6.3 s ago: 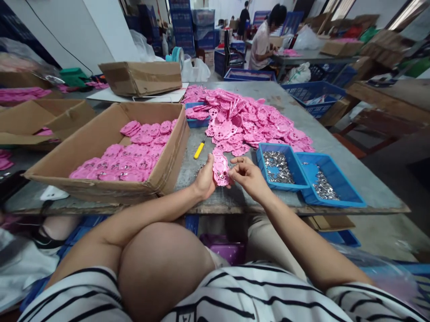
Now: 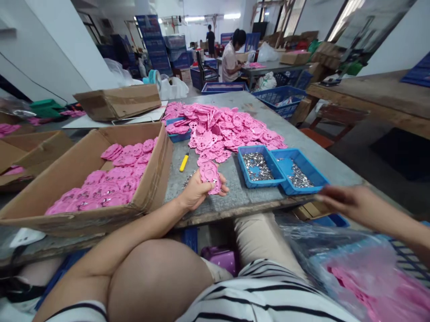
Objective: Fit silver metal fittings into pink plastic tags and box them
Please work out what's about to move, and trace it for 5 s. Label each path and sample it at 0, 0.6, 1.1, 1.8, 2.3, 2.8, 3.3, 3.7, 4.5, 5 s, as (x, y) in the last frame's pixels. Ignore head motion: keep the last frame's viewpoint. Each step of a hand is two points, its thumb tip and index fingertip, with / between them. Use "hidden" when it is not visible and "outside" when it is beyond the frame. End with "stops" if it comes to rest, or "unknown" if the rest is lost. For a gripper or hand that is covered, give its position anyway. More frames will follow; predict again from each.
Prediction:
pink plastic tag: (210, 177) (211, 179) (213, 179) (212, 179) (206, 178) (206, 178) (203, 180) stops
left hand: (219, 185)/(217, 164) (219, 182)/(217, 171) (221, 182)/(220, 170) (223, 183)/(219, 172) (217, 178)/(212, 169) (220, 181)/(213, 172) (215, 182)/(209, 171) (215, 182)/(209, 172) stops

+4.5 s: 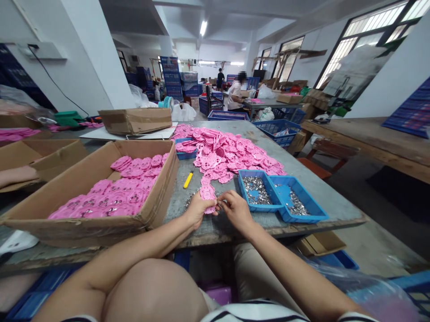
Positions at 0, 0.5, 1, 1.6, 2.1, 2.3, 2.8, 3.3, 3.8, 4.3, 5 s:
pink plastic tag: (208, 198) (207, 199) (209, 193) (210, 190) (207, 189) (211, 191) (215, 193) (215, 195) (215, 197) (213, 198) (212, 202)
left hand: (219, 203)/(214, 193) (217, 206)/(213, 195) (220, 199)/(214, 188) (219, 196)/(214, 186) (217, 193)/(212, 183) (213, 188)/(216, 180) (216, 191)/(220, 178) (216, 192)/(220, 177) (216, 193)/(223, 183) (215, 192)/(226, 186) (214, 203)/(219, 189)
right hand: (219, 201)/(217, 204) (218, 203)/(218, 207) (219, 197)/(220, 201) (218, 192)/(220, 195) (213, 188)/(218, 192) (217, 187)/(221, 191) (220, 191)/(222, 196) (217, 193)/(221, 198) (214, 196)/(222, 201) (211, 197)/(223, 203) (207, 200)/(222, 206)

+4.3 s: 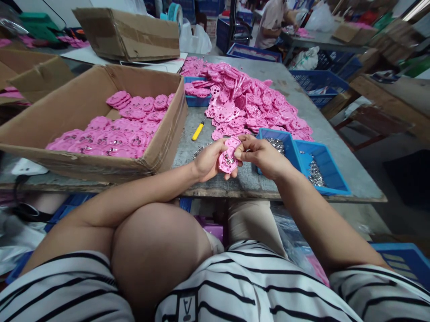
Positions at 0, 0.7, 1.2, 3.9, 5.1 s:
left hand: (233, 149)/(246, 144) (230, 161)/(237, 147) (237, 163)/(236, 145) (223, 114)/(220, 109) (227, 165)/(235, 160)
right hand: (229, 154)/(241, 163) (223, 156)/(240, 166) (232, 154)/(236, 162) (241, 177)/(239, 184) (241, 166)/(237, 169)

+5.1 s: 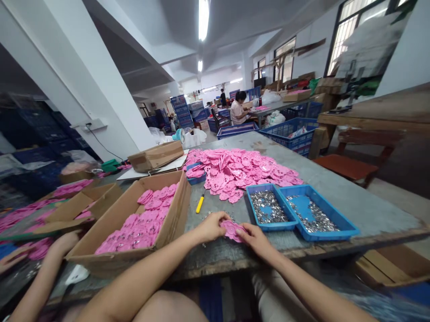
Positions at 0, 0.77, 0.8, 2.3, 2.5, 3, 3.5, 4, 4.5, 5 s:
pink plastic tag: (232, 230) (220, 215) (220, 216) (219, 214) (218, 214) (215, 215) (216, 215) (216, 215) (211, 210) (212, 211)
left hand: (225, 230)/(231, 222) (219, 208)/(220, 207) (220, 208)/(221, 207) (225, 214)/(222, 213) (224, 214)/(221, 213) (226, 221)/(219, 217) (228, 225)/(222, 218) (225, 225)/(220, 218) (223, 215)/(215, 210) (218, 220)/(216, 198)
right hand: (235, 228)/(236, 232) (238, 215)/(235, 215) (238, 216)/(235, 216) (237, 215)/(235, 215) (236, 215)/(235, 217) (228, 219)/(230, 220) (226, 221)/(229, 224) (221, 226)/(226, 226) (218, 214)/(226, 219) (222, 210)/(227, 217)

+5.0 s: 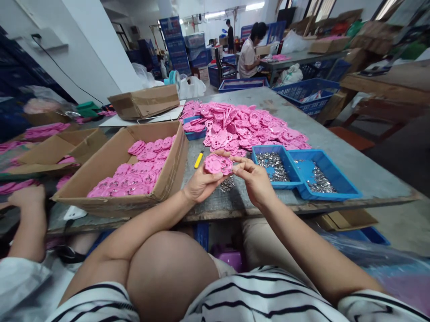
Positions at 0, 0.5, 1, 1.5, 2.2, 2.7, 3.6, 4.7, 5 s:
pink plastic tag: (218, 165) (221, 168) (220, 168) (221, 168) (217, 166) (207, 165) (220, 170) (224, 172) (221, 170)
left hand: (227, 175)/(224, 152) (230, 180)/(225, 158) (230, 181)/(225, 158) (231, 179)/(227, 156) (223, 173)/(220, 150) (210, 167)/(210, 155) (214, 154)/(227, 163) (238, 180)/(230, 168) (235, 178)/(224, 167)
right hand: (230, 166)/(233, 173) (225, 167)/(229, 173) (225, 168)/(230, 173) (226, 167)/(231, 170) (239, 176)/(240, 177) (242, 177)/(242, 174) (269, 172)/(264, 172) (237, 176)/(241, 171) (229, 175)/(234, 174)

